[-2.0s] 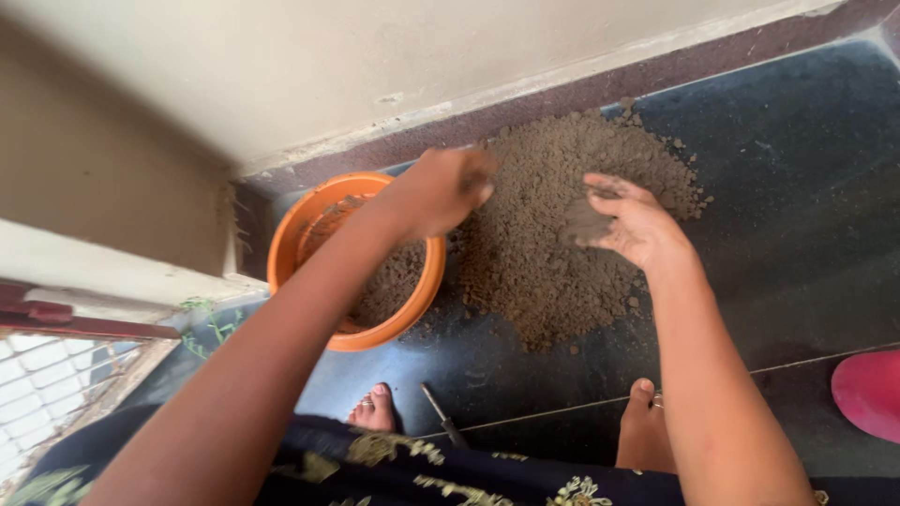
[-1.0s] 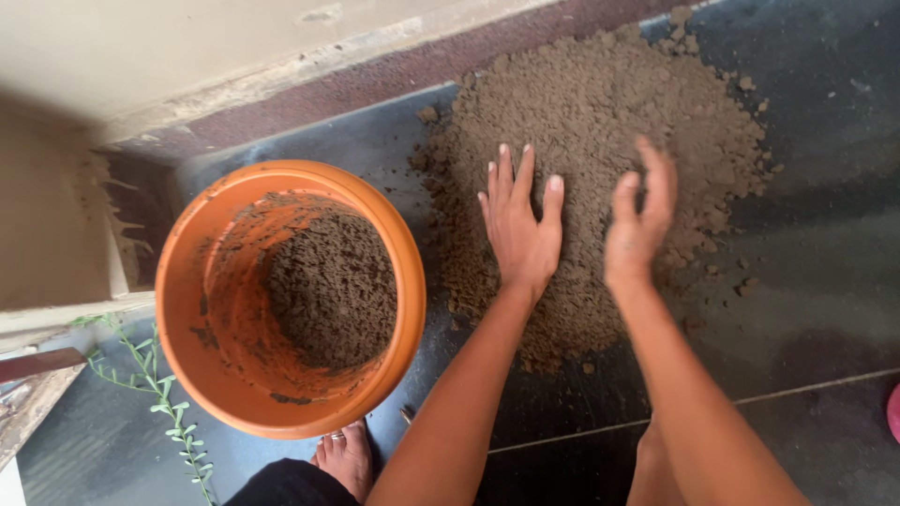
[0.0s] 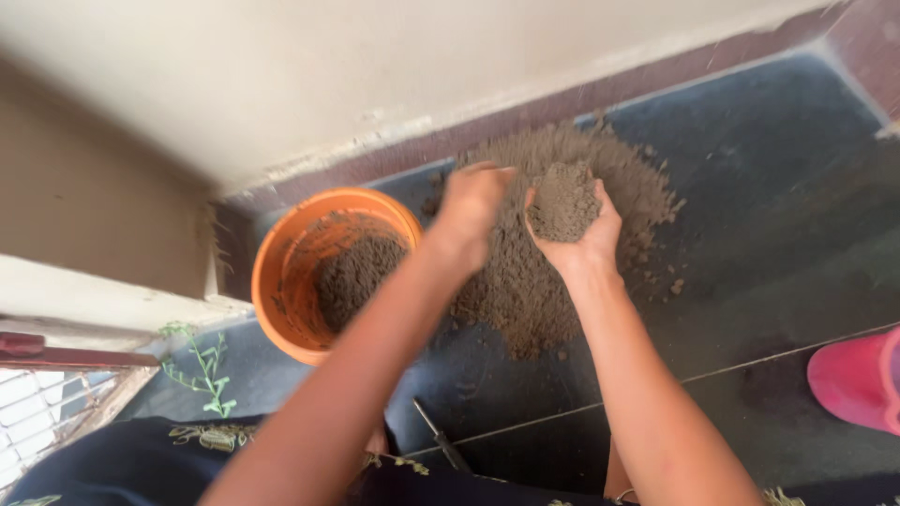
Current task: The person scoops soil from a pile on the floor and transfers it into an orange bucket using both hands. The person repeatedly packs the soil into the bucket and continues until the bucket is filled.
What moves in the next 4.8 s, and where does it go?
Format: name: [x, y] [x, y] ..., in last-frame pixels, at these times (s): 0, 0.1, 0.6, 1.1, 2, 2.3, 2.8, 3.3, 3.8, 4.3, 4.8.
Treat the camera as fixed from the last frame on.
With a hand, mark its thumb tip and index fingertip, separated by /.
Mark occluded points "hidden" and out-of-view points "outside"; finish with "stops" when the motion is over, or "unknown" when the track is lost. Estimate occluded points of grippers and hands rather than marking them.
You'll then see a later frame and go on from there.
handful of brown soil: [565, 202] [560, 182] [428, 199] [378, 238] [371, 257] hidden hidden hidden hidden hidden hidden
left hand: [515, 173]/[503, 167] [475, 161]/[465, 160] [298, 226]/[268, 190] [317, 267]/[330, 247] [301, 257]/[318, 233] [296, 254]/[316, 228] [286, 255]/[298, 243] [282, 261]/[291, 246] [281, 272]/[287, 248] stops
right hand: [599, 183]/[571, 165] [595, 169]/[563, 152] [439, 161]/[415, 164] [363, 240]/[381, 220] [374, 247]/[361, 240] [372, 244]/[374, 235] [358, 240]/[371, 238] [383, 299]/[376, 269] [422, 299]/[430, 303] [380, 320]/[362, 268] [383, 245]/[386, 239]

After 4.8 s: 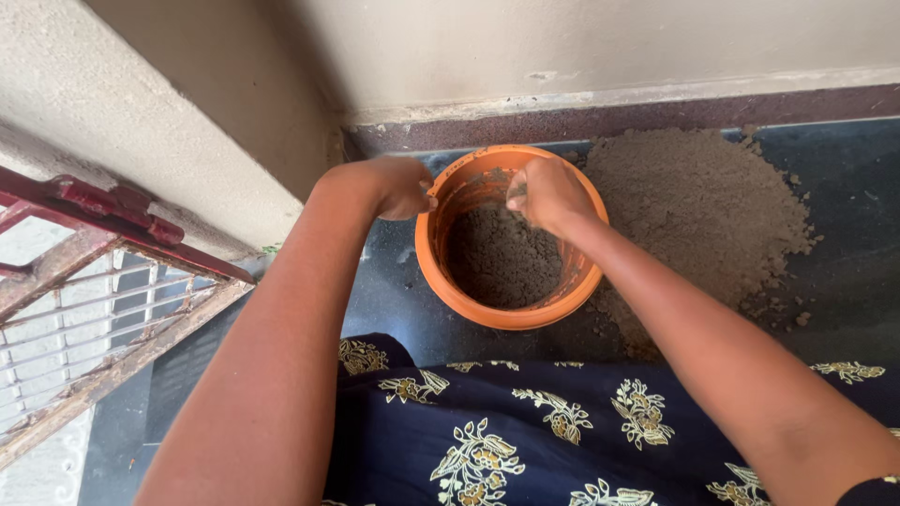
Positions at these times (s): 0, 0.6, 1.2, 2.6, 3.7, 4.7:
left hand: [432, 207]/[429, 185] [430, 207]/[428, 186] [433, 203]/[429, 182] [484, 197]/[476, 165] [491, 139]/[491, 138] [462, 157]/[464, 156]
right hand: [510, 207]/[511, 202] [533, 223]/[498, 210] [484, 261]/[470, 260] [514, 173]/[504, 162] [500, 146]/[499, 134] [491, 167]/[497, 168]

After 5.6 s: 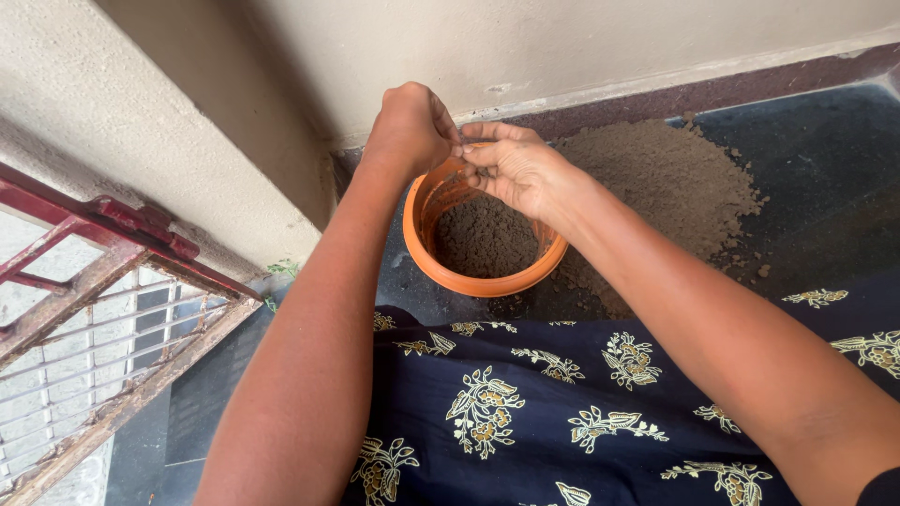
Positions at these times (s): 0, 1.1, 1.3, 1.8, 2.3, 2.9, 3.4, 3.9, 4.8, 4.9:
orange plastic bucket: [485, 219] [485, 219] [485, 219] [485, 219] [485, 219] [485, 219] [464, 218] [448, 214] [443, 228] [443, 228]
left hand: [452, 154]/[450, 143] [444, 175]/[448, 169] [447, 186]/[444, 173] [441, 200]/[439, 194] [508, 231]/[512, 184] [512, 282]/[536, 226] [511, 261]/[533, 251] [546, 241]/[542, 210] [591, 207]/[570, 182] [590, 208]/[574, 188]
right hand: [463, 150]/[460, 131] [496, 168]/[478, 164] [486, 194]/[475, 172] [641, 200]/[655, 171] [569, 286]/[547, 274] [587, 226]/[595, 190] [608, 220]/[619, 187] [664, 181]/[657, 164] [684, 212]/[685, 202] [687, 213]/[683, 203]

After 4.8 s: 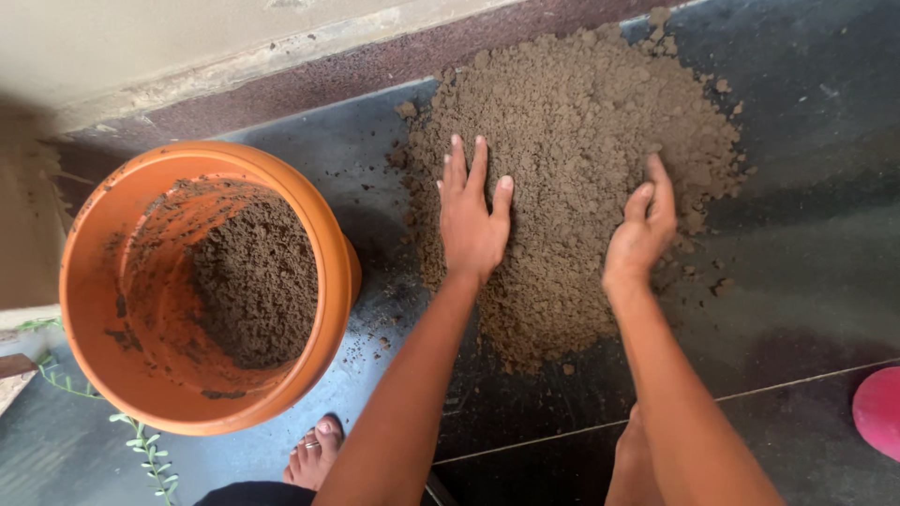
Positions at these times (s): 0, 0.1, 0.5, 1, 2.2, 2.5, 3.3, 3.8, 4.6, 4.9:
handful of brown soil: hidden hidden [533, 197] [561, 201] [590, 147] [583, 161] [224, 274] [229, 262] hidden hidden
left hand: [508, 173]/[477, 130] [504, 177]/[483, 140] [502, 165]/[508, 163] [522, 163]/[522, 148] [487, 167]/[514, 171] [229, 238]/[255, 246] [119, 272]/[129, 272] [104, 327]/[102, 274] [112, 350]/[113, 295] [113, 353]/[113, 298]
right hand: [651, 174]/[658, 151] [655, 178]/[653, 153] [575, 176]/[558, 159] [623, 162]/[582, 141] [659, 138]/[611, 87] [651, 148]/[584, 92] [203, 232]/[206, 199] [213, 257]/[206, 238] [230, 350]/[204, 282] [331, 326]/[298, 306]

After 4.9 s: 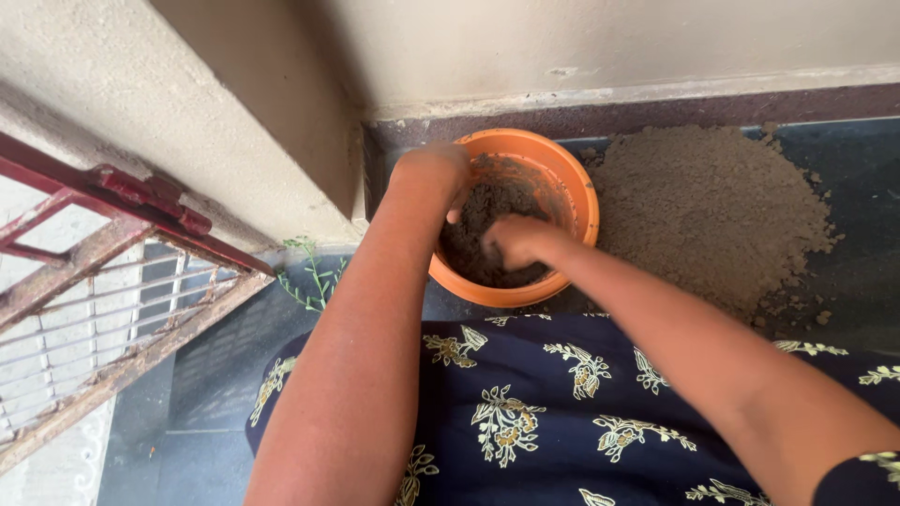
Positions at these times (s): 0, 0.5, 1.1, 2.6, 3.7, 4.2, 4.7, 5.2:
left hand: [443, 217]/[444, 191] [439, 218]/[452, 180] [445, 213]/[442, 190] [453, 219]/[455, 178] [450, 187]/[458, 170] [443, 182]/[449, 169] [426, 207]/[429, 197] [431, 200]/[437, 184]
right hand: [516, 264]/[485, 254] [525, 186]/[510, 170] [518, 161]/[504, 161] [531, 217]/[500, 211] [502, 210]/[510, 188] [506, 203]/[516, 203] [498, 274]/[465, 247] [497, 183]/[508, 174]

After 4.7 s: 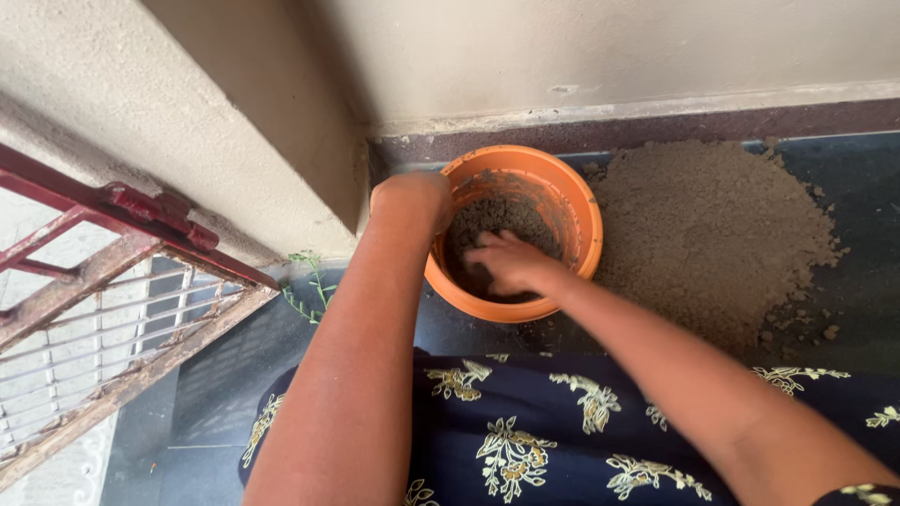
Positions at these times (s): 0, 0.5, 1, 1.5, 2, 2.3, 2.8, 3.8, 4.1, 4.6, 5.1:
left hand: [429, 227]/[432, 216] [434, 219]/[440, 203] [446, 209]/[455, 194] [501, 198]/[495, 176] [489, 169]/[486, 160] [485, 178]/[488, 168] [495, 175]/[486, 181] [462, 200]/[460, 185] [464, 200]/[463, 184] [477, 201]/[486, 203] [459, 205]/[471, 196]
right hand: [500, 293]/[467, 265] [500, 203]/[512, 193] [500, 201]/[493, 193] [510, 162]/[500, 168] [508, 182]/[504, 176] [509, 183]/[503, 187] [495, 208]/[497, 196] [522, 282]/[503, 290] [536, 262]/[530, 260] [485, 294]/[465, 234] [505, 235]/[507, 230]

